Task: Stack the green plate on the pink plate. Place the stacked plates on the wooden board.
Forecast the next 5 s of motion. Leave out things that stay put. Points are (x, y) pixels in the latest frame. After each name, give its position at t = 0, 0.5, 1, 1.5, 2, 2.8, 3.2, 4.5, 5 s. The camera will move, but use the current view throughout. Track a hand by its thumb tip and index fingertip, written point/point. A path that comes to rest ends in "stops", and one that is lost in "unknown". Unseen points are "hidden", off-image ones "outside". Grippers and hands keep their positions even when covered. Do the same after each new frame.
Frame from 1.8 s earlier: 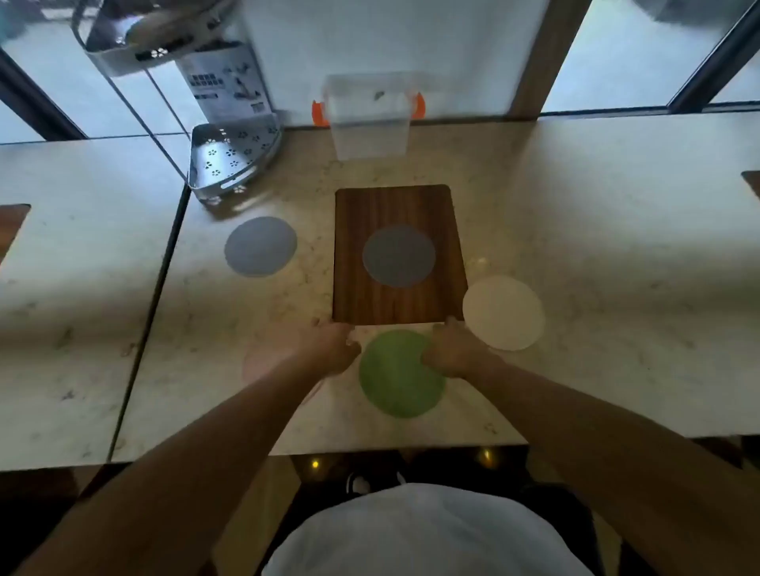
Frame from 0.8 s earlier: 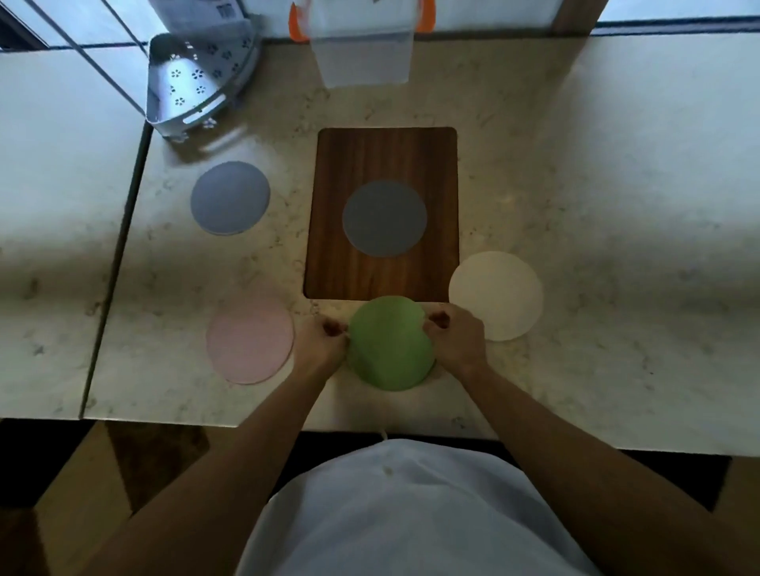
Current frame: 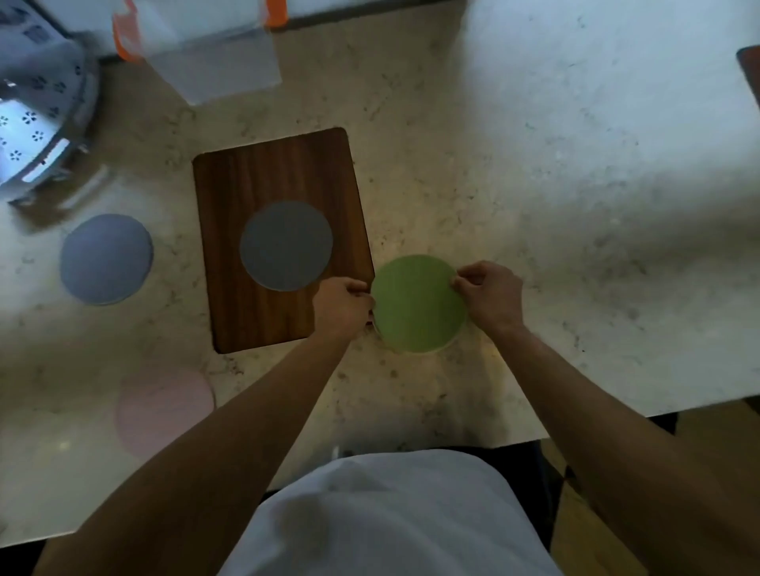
green round silicone mat: (418, 303) (418, 305) (418, 306) (331, 334) (187, 395) (156, 413) (155, 414) (207, 338) (275, 243)
left hand: (369, 303)/(367, 291) (374, 300)/(375, 297) (373, 300)/(375, 298) (282, 339)/(281, 332) (134, 416)/(130, 403) (102, 426)/(114, 413) (104, 426)/(116, 424) (163, 335)/(161, 333) (231, 248)/(227, 240)
right hand: (452, 278)/(458, 272) (454, 281)/(461, 279) (461, 284)/(458, 284) (367, 307)/(368, 307) (222, 357)/(224, 350) (196, 383)/(196, 386) (191, 379)/(199, 382) (249, 299)/(257, 311) (309, 210)/(313, 213)

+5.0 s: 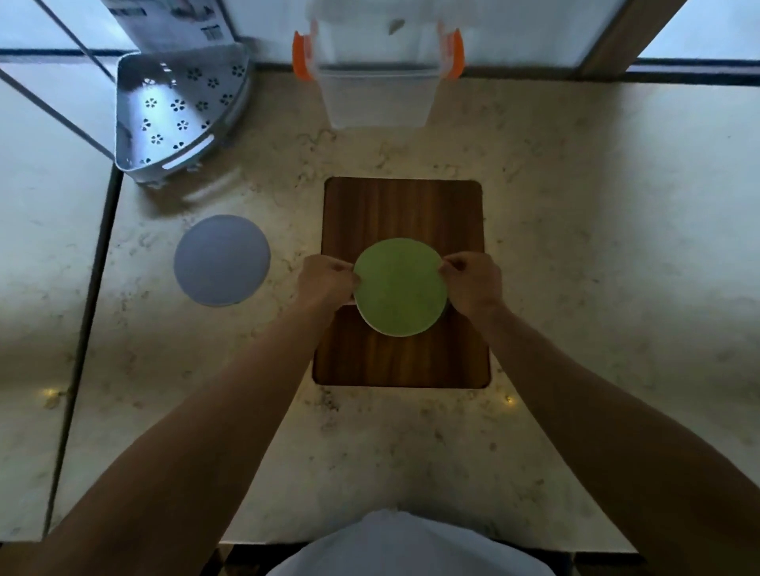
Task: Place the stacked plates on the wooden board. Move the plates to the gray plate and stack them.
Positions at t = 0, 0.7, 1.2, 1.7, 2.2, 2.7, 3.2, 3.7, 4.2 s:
green round silicone mat: (400, 286) (403, 282) (404, 283) (327, 280) (188, 254) (185, 254) (194, 255) (193, 254) (207, 254)
left hand: (356, 281)/(358, 274) (358, 278)/(361, 286) (363, 277)/(362, 283) (287, 271)/(284, 278) (167, 260)/(166, 253) (166, 266)/(167, 274) (176, 266)/(171, 268) (185, 257)/(173, 260) (192, 244)/(189, 248)
right hand: (441, 260)/(440, 262) (446, 276)/(447, 292) (446, 271)/(449, 271) (369, 252)/(371, 250) (254, 227)/(260, 226) (257, 234)/(258, 231) (257, 241)/(264, 249) (250, 240)/(255, 251) (266, 239)/(270, 235)

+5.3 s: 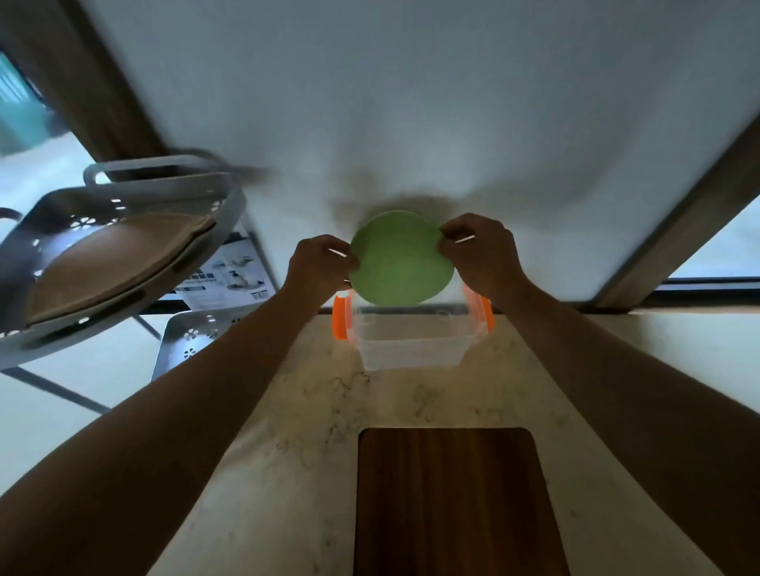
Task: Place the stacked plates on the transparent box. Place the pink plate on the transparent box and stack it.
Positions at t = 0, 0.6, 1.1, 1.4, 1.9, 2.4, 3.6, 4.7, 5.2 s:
green round silicone mat: (401, 259) (410, 285) (410, 288) (410, 286) (394, 300) (394, 300) (394, 300) hidden hidden
pink lettered trivet with hanging loop: (116, 264) (116, 264) (116, 264) (116, 264) (116, 264) (116, 264) (153, 208) (411, 277) (418, 282)
left hand: (354, 273)/(357, 260) (369, 286)/(371, 281) (371, 283)/(370, 276) (373, 275)/(367, 266) (326, 282)/(322, 271) (121, 332)/(114, 326) (25, 242)/(18, 214) (344, 254)/(352, 251) (370, 265)/(378, 263)
right hand: (444, 246)/(441, 236) (446, 283)/(445, 273) (448, 283)/(449, 272) (444, 279)/(449, 263) (389, 280)/(397, 265) (204, 272)/(242, 303) (16, 102)/(50, 146) (470, 232)/(463, 229) (455, 250)/(455, 247)

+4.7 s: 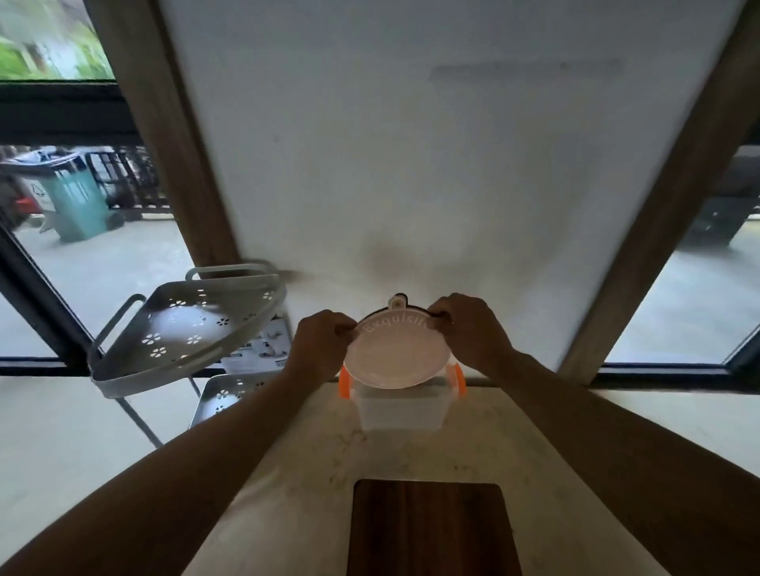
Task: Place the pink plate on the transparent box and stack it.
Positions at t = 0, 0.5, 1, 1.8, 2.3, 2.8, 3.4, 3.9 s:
pink lettered trivet with hanging loop: (398, 348) (407, 355) (402, 362) (401, 365) stops
left hand: (352, 328)/(358, 326) (370, 339)/(376, 338) (369, 344)/(373, 341) (376, 353)/(374, 346) stops
right hand: (431, 317)/(428, 315) (432, 330)/(432, 328) (424, 340)/(424, 335) (422, 351)/(426, 343) (421, 354)/(424, 349) (423, 354)/(425, 350) (425, 357)/(424, 352) (425, 351)/(425, 344)

